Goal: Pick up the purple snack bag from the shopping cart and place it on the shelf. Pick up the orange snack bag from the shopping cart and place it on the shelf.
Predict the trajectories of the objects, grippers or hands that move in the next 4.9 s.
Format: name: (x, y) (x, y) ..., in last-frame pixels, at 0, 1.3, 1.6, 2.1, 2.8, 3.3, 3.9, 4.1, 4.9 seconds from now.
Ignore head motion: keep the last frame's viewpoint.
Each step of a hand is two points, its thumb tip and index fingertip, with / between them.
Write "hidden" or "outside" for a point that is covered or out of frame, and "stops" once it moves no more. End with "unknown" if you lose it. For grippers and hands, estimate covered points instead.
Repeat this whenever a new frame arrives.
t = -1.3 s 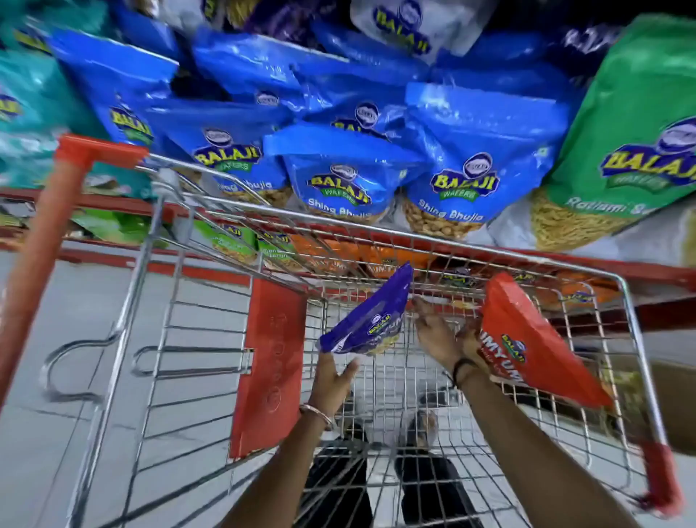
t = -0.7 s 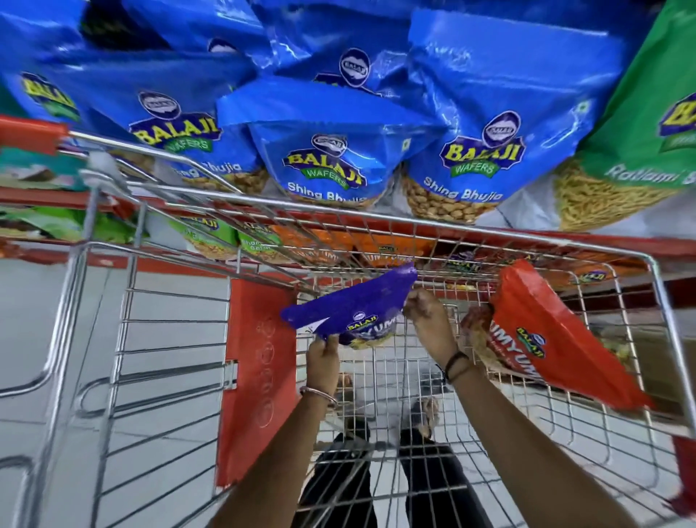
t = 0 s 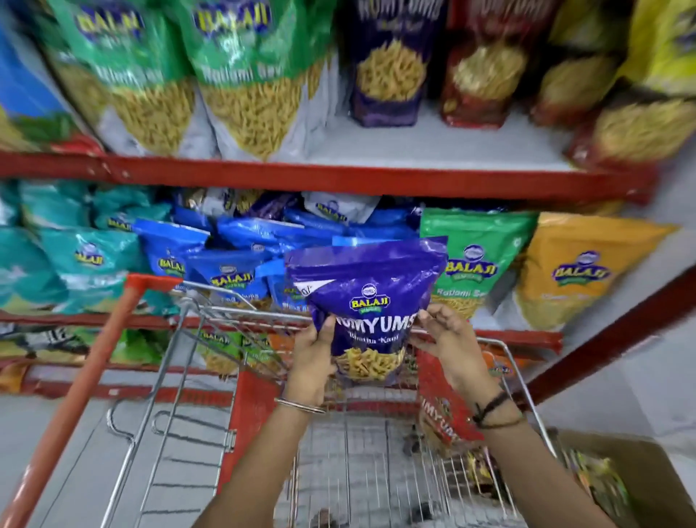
purple Numyums snack bag: (368, 310) (387, 62) (386, 67) (376, 89) stops
orange Numyums snack bag: (440, 405) (440, 405) (440, 405) (440, 405) (440, 405) (449, 406) (440, 399) (445, 384) (626, 85)
left hand: (333, 316)/(345, 322) (357, 71)/(351, 65) (347, 83)/(350, 84) (336, 100)/(345, 95) (417, 363)/(411, 342) (427, 398)/(432, 383) (423, 397)/(425, 390) (418, 383)/(420, 375) (490, 137)/(498, 136)
right hand: (417, 313)/(417, 315) (442, 70)/(436, 65) (446, 76)/(420, 95) (440, 111)/(420, 112) (474, 410)/(491, 384) (458, 442)/(475, 435) (484, 435)/(478, 434) (492, 422)/(488, 421) (670, 136)/(692, 135)

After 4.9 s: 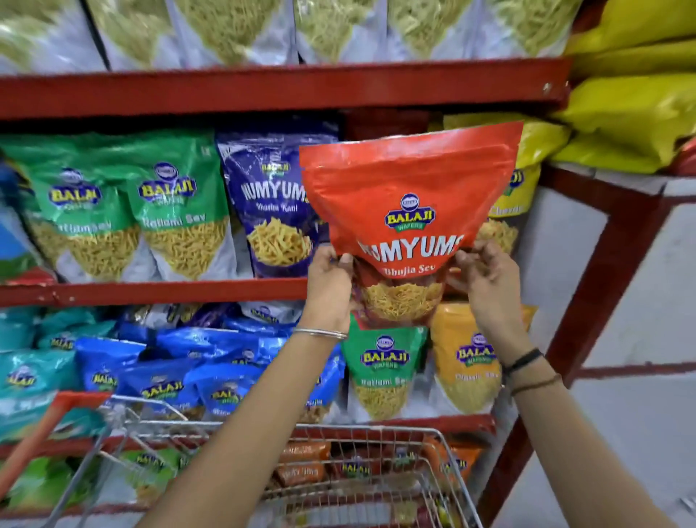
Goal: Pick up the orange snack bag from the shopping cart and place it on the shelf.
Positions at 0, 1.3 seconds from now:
orange Numyums snack bag: (407, 226) (387, 181)
left hand: (347, 258)/(346, 259) (353, 215)/(357, 212)
right hand: (457, 252)/(461, 253) (439, 209)/(415, 228)

